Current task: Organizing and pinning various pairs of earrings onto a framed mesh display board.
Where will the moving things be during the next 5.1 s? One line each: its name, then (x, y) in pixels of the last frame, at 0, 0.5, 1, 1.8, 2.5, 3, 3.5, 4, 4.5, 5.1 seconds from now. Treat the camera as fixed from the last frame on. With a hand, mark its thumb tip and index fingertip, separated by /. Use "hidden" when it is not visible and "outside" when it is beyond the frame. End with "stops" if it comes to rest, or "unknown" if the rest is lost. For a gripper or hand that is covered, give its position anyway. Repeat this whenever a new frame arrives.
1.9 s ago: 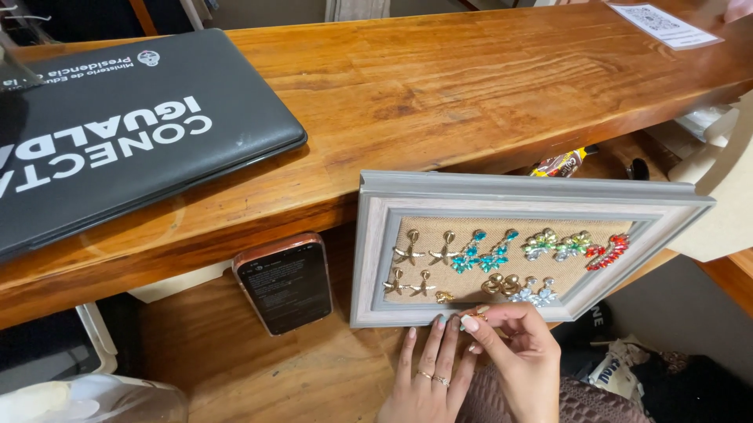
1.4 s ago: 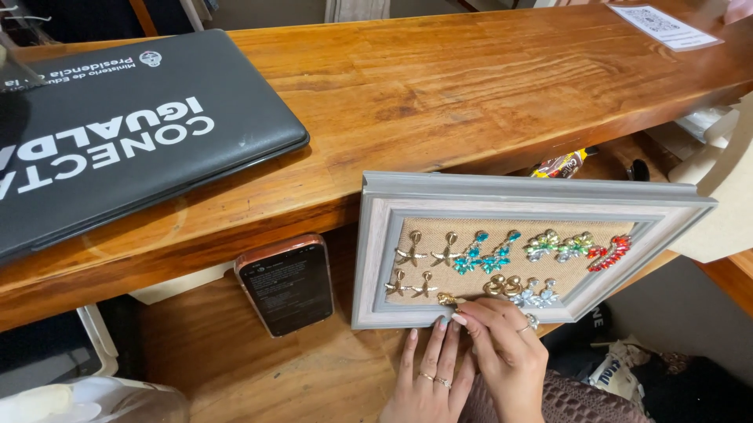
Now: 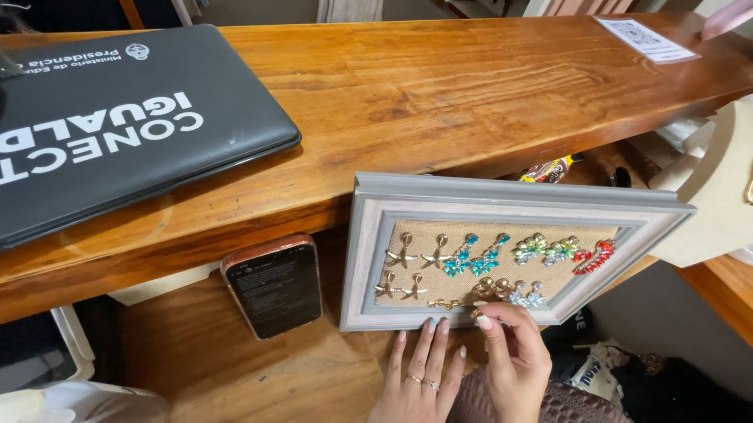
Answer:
small gold earring: (476, 313) (471, 310) (472, 305) (456, 305) (461, 308) (459, 310) stops
right hand: (486, 317)/(482, 311) (478, 316)/(478, 316) (474, 311)/(476, 325) (451, 317)/(462, 308) (453, 317)/(470, 306) (454, 319)/(476, 308) (461, 318)/(487, 312) (459, 322)/(478, 310) (458, 320)/(472, 312) (460, 321)/(484, 315)

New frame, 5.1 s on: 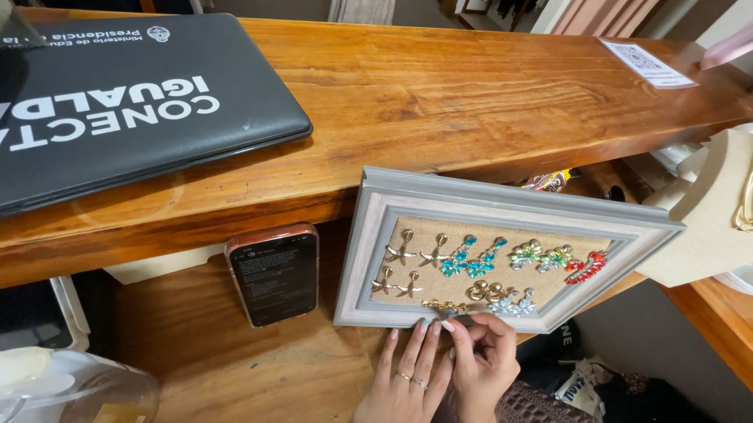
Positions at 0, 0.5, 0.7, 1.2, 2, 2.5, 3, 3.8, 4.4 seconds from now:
small gold earring: (456, 314) (458, 311) (457, 310) (458, 313) (453, 312) (463, 321) (482, 317) (449, 292) (445, 303)
left hand: (442, 373)/(452, 345) (443, 372)/(452, 345) (444, 373)/(452, 345) (443, 372)/(451, 346) (444, 368)/(449, 350) (451, 364)/(454, 346) (449, 370)/(452, 347) (446, 371)/(451, 347) (449, 351)/(451, 328)
right hand: (452, 321)/(476, 316) (450, 321)/(469, 315) (455, 319)/(466, 315) (453, 320)/(473, 321) (454, 318)/(461, 317) (462, 324)/(465, 325) (480, 331)/(489, 323) (445, 300)/(458, 300) (442, 309)/(440, 285)

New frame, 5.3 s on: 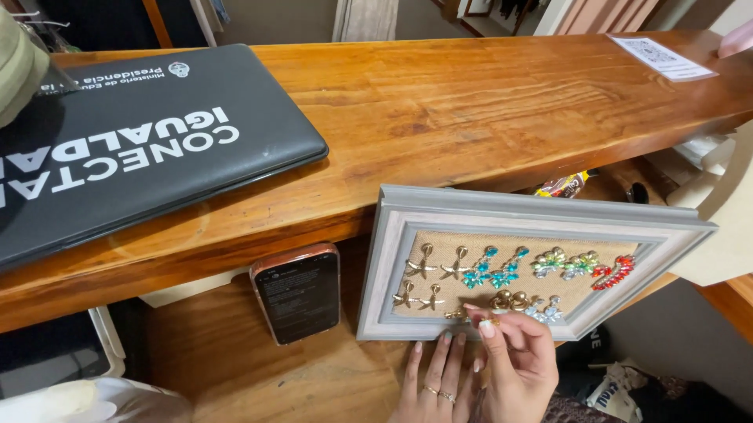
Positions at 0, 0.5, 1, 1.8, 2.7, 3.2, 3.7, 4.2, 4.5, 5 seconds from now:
small gold earring: (491, 320) (454, 302) (454, 295) stops
small gold earring: (465, 317) (465, 317) (465, 317) (465, 317) (467, 316) (470, 296) (470, 299) (473, 305) (469, 293) (470, 295)
left hand: (483, 387)/(480, 355) (467, 385)/(472, 348) (471, 386)/(474, 350) (471, 382)/(475, 364) (469, 383)/(474, 363) (466, 386)/(472, 360) (471, 387)/(472, 360) (465, 385)/(473, 362) (466, 383)/(472, 361) (465, 390)/(472, 357)
right hand: (487, 324)/(498, 321) (460, 306)/(464, 305) (463, 301)/(476, 309) (522, 308)/(540, 317) (480, 321)/(483, 316) (480, 302)/(508, 308) (478, 303)/(486, 302) (486, 311)/(487, 310) (479, 294)/(517, 301) (462, 324)/(471, 317)

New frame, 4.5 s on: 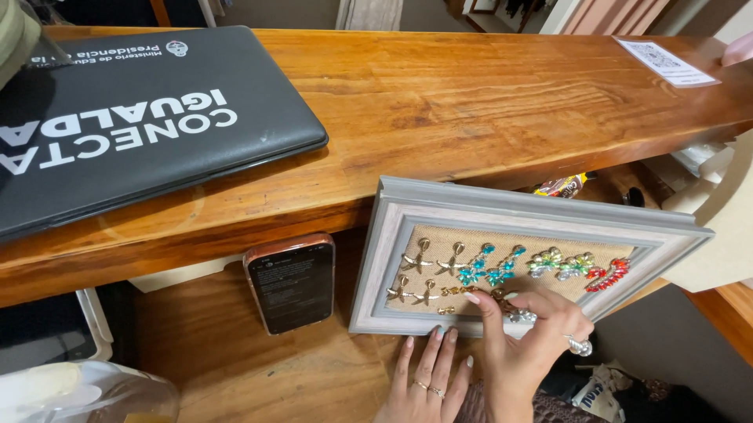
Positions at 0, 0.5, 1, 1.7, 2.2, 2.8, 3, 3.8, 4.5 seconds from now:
left hand: (460, 380)/(467, 358) (459, 386)/(467, 354) (458, 383)/(470, 353) (457, 383)/(469, 353) (461, 386)/(469, 352) (462, 367)/(467, 341) (463, 368)/(464, 348) (470, 379)/(469, 344) (466, 375)/(469, 356)
right hand: (477, 291)/(516, 300) (459, 321)/(468, 314) (460, 320)/(455, 314) (451, 307)/(464, 310) (450, 311)/(452, 306) (445, 310)/(463, 305) (449, 304)/(493, 322) (465, 310)/(487, 305) (484, 303)/(478, 300)

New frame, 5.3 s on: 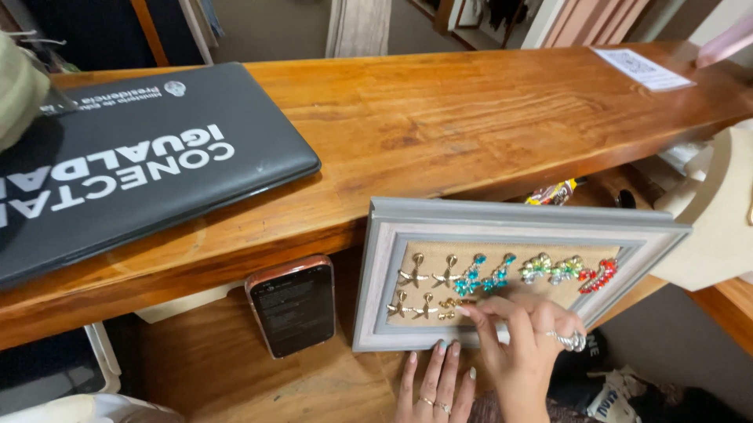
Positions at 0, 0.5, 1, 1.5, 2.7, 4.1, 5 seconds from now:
left hand: (471, 382)/(472, 369) (477, 379)/(474, 371) (471, 385)/(473, 368) (472, 391)/(473, 370) (465, 390)/(473, 368) (482, 392)/(479, 365) (474, 391)/(474, 364)
right hand: (467, 306)/(485, 308) (472, 316)/(477, 317) (471, 310)/(496, 312) (451, 306)/(464, 304) (473, 308)/(495, 305) (492, 316)/(506, 315) (460, 309)/(459, 305)

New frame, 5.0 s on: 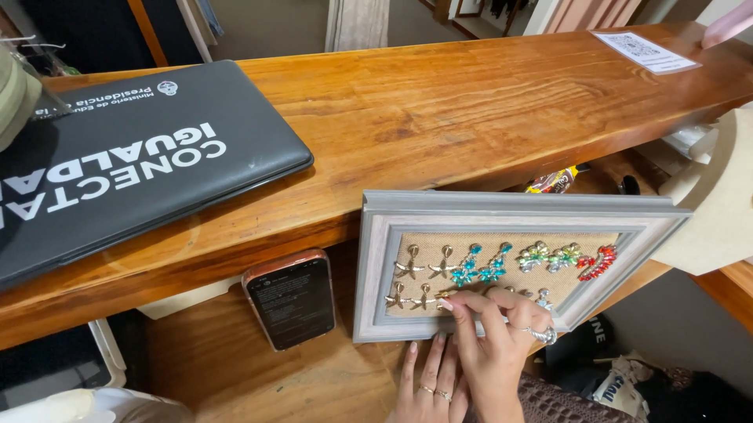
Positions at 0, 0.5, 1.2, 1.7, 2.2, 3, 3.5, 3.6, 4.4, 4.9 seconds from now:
right hand: (456, 302)/(454, 298) (459, 309)/(458, 307) (448, 309)/(484, 297) (472, 317)/(477, 314) (464, 303)/(486, 298) (458, 308)/(459, 306) (466, 304)/(475, 299) (468, 304)/(473, 302) (454, 303)/(456, 298) (464, 299)/(467, 295)

